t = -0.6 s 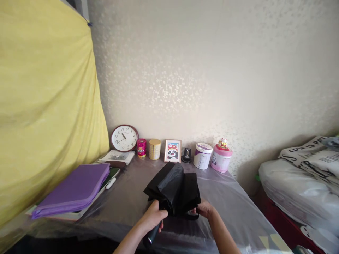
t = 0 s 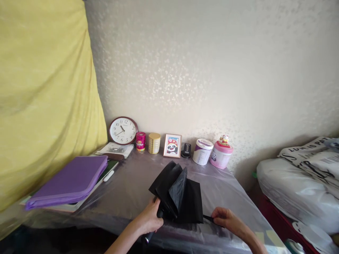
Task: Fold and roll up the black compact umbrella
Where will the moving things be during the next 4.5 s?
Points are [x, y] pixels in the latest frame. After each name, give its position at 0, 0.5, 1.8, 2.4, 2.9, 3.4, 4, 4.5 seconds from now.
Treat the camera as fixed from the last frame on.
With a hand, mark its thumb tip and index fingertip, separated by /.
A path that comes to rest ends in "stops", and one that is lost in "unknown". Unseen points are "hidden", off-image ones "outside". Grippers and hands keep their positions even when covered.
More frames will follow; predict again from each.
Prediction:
black compact umbrella: [175, 195] [181, 200] [179, 204] [178, 206] [178, 204] [179, 205] [181, 203] [178, 202]
left hand: [161, 222]/[166, 196] [157, 222]/[164, 196] [159, 232]/[163, 208] [165, 229]/[174, 205] [162, 233]/[173, 205] [162, 232]/[172, 204] [163, 229]/[172, 203] [163, 229]/[169, 203]
right hand: [215, 222]/[214, 222] [212, 196]/[209, 195] [171, 182]/[168, 184] [172, 183]/[169, 185] [172, 185]/[170, 187] [185, 173]/[182, 176] [202, 203]/[203, 202] [179, 184]/[179, 181]

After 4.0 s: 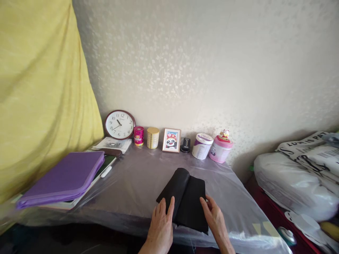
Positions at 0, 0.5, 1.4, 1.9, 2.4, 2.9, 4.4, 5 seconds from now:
left hand: [163, 223]/[172, 198] [163, 223]/[169, 198] [171, 216]/[174, 201] [171, 218]/[175, 198] [170, 218]/[172, 196] [170, 217]/[171, 196] [165, 220]/[167, 194] [164, 223]/[168, 196]
right hand: [202, 198]/[203, 197] [179, 180]/[179, 176] [168, 182]/[165, 186] [170, 187]/[166, 188] [176, 171]/[174, 175] [201, 182]/[200, 182] [201, 190]/[199, 192] [187, 176]/[187, 175]

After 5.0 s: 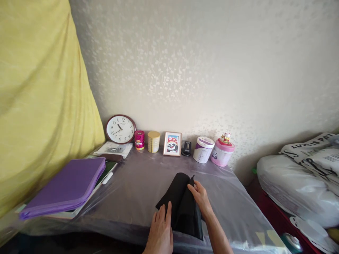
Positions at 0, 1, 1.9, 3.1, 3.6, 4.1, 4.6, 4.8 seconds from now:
left hand: [165, 233]/[169, 204] [175, 229]/[178, 205] [163, 235]/[172, 202] [163, 232]/[170, 200] [163, 232]/[171, 200] [167, 235]/[170, 203] [165, 233]/[166, 206] [163, 228]/[163, 208]
right hand: [188, 184]/[188, 181] [171, 186]/[167, 187] [185, 173]/[181, 174] [199, 191]/[197, 193] [199, 188]/[196, 192] [181, 176]/[181, 175] [173, 181]/[172, 177] [171, 185]/[168, 181]

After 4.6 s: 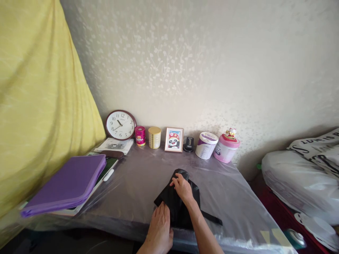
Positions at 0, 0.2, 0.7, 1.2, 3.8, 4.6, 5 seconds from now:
left hand: [166, 231]/[168, 204] [164, 227]/[165, 205] [171, 223]/[175, 207] [164, 232]/[174, 200] [165, 218]/[164, 193] [165, 219]/[165, 194] [165, 222]/[166, 197]
right hand: [175, 179]/[174, 174] [173, 183]/[169, 178] [171, 193]/[166, 191] [177, 181]/[172, 181] unknown

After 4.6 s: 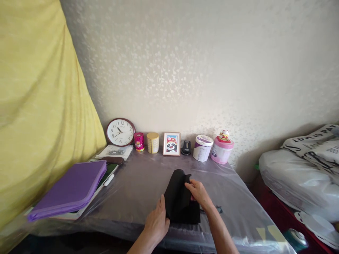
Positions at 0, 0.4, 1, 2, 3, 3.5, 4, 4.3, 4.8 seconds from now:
left hand: [163, 219]/[162, 195] [163, 222]/[164, 199] [170, 215]/[173, 199] [167, 215]/[169, 195] [161, 229]/[166, 197] [162, 224]/[163, 200] [170, 217]/[173, 199] [168, 217]/[171, 197] [166, 216]/[170, 195]
right hand: [186, 183]/[187, 188] [172, 177]/[172, 175] [168, 183]/[165, 182] [193, 177]/[193, 175] [176, 180]/[176, 178] [170, 181]/[172, 178] unknown

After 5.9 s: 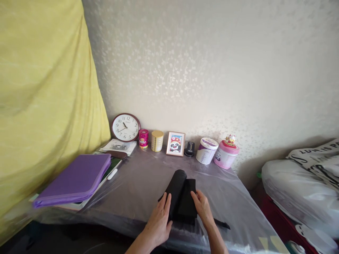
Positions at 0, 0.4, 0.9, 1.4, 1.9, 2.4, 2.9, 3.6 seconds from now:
left hand: [167, 221]/[170, 195] [162, 223]/[168, 196] [164, 220]/[165, 200] [172, 211]/[175, 197] [170, 213]/[172, 194] [169, 213]/[171, 193] [170, 212]/[169, 193] [162, 222]/[168, 193]
right hand: [191, 190]/[190, 193] [179, 180]/[179, 178] [171, 182]/[169, 183] [167, 186]/[164, 190] [173, 182]/[168, 181] [191, 176]/[190, 174] [194, 194]/[192, 195] [189, 188]/[189, 188]

